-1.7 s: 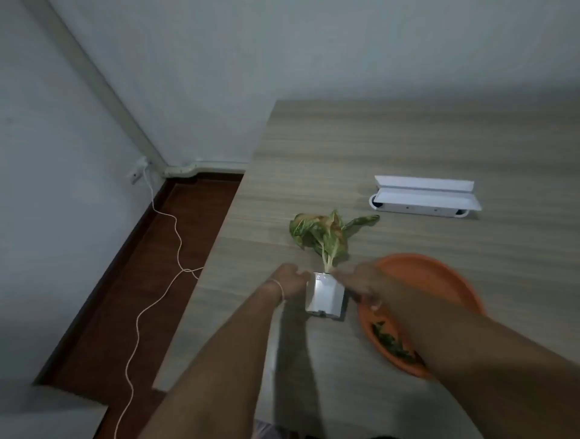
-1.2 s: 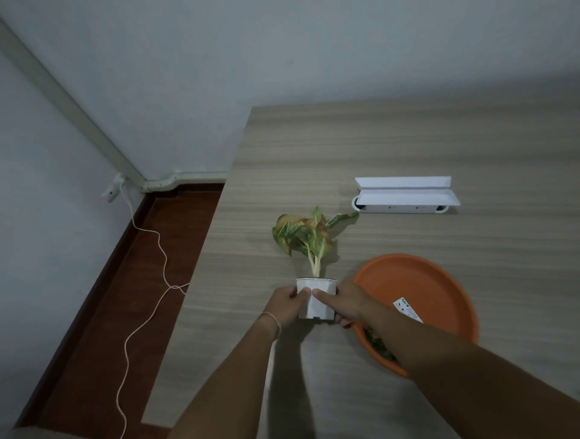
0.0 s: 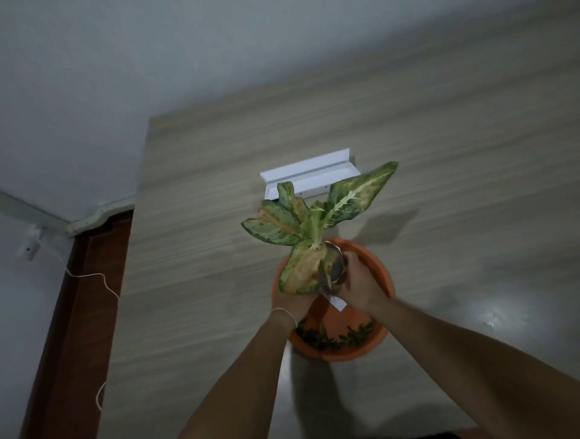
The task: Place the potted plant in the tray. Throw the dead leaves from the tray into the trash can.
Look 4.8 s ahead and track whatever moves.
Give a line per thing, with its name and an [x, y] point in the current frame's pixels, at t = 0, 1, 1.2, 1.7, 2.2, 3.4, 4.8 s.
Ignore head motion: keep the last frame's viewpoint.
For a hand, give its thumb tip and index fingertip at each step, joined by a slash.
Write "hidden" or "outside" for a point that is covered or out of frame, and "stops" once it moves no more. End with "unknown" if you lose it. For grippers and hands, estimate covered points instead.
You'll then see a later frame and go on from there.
clump of dead leaves: [342, 342] [325, 328] [321, 326] [319, 304] [225, 357] outside outside
left hand: [322, 282]/[311, 265] [312, 335]/[316, 329] [307, 325]/[316, 321] [298, 323]/[298, 319] [182, 420]/[181, 418] outside [319, 336]/[313, 330]
right hand: [330, 281]/[321, 257] [321, 333]/[319, 333] [327, 323]/[326, 328] [331, 309]/[328, 313] [223, 382]/[221, 385] outside [333, 320]/[337, 311]

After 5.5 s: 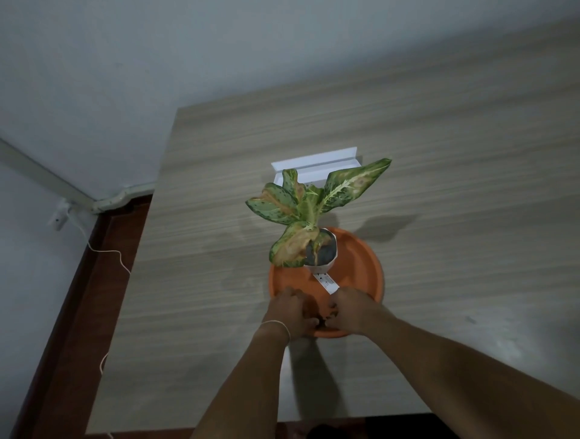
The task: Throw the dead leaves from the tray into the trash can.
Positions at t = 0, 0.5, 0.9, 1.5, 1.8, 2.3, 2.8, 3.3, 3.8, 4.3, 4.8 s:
pinch of dead leaves: [320, 322] [321, 320] [320, 316] [278, 312] [208, 362] outside hidden hidden hidden hidden hidden
pinch of dead leaves: [330, 319] [329, 321] [333, 311] [307, 309] [242, 343] outside outside hidden hidden hidden hidden
left hand: [316, 320]/[309, 304] [330, 322]/[326, 318] [314, 318]/[322, 317] [279, 319]/[278, 312] [215, 367]/[212, 361] outside outside outside [161, 411]/[164, 415] [308, 314]/[305, 308] [330, 320]/[333, 320]
right hand: [327, 322]/[339, 319] [330, 320]/[330, 321] [337, 311]/[336, 315] [303, 307]/[302, 304] [242, 343]/[241, 342] outside outside outside [213, 371]/[216, 379] [349, 301]/[352, 302] [355, 313]/[353, 310]

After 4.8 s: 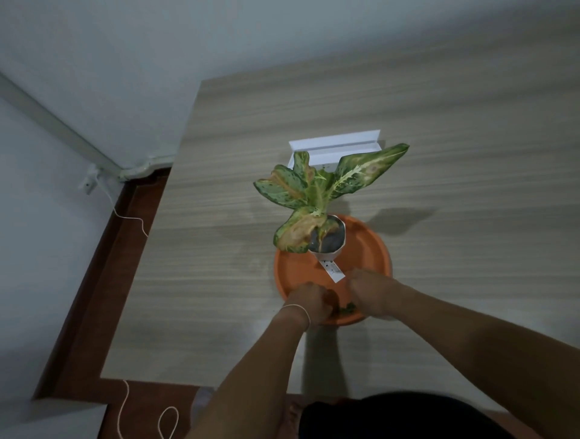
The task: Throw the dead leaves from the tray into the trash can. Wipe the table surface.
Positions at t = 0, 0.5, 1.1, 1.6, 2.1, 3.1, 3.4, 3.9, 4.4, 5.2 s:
few dead leaf scraps: [343, 311] [332, 304] [320, 296] [225, 331] outside hidden hidden hidden hidden hidden
few dead leaf scraps: [352, 307] [341, 301] [329, 294] [254, 318] outside hidden hidden hidden hidden hidden
left hand: [331, 304]/[334, 304] [341, 307]/[337, 306] [315, 300]/[316, 298] [217, 340]/[219, 339] outside outside outside [138, 406]/[147, 397] [308, 348]/[270, 297] [292, 376]/[267, 302]
right hand: [357, 300]/[355, 296] [343, 312]/[341, 300] [334, 295]/[335, 296] [263, 320]/[259, 321] outside outside/[129, 435] outside [177, 372]/[182, 373] [392, 307]/[408, 274] [393, 358]/[418, 283]

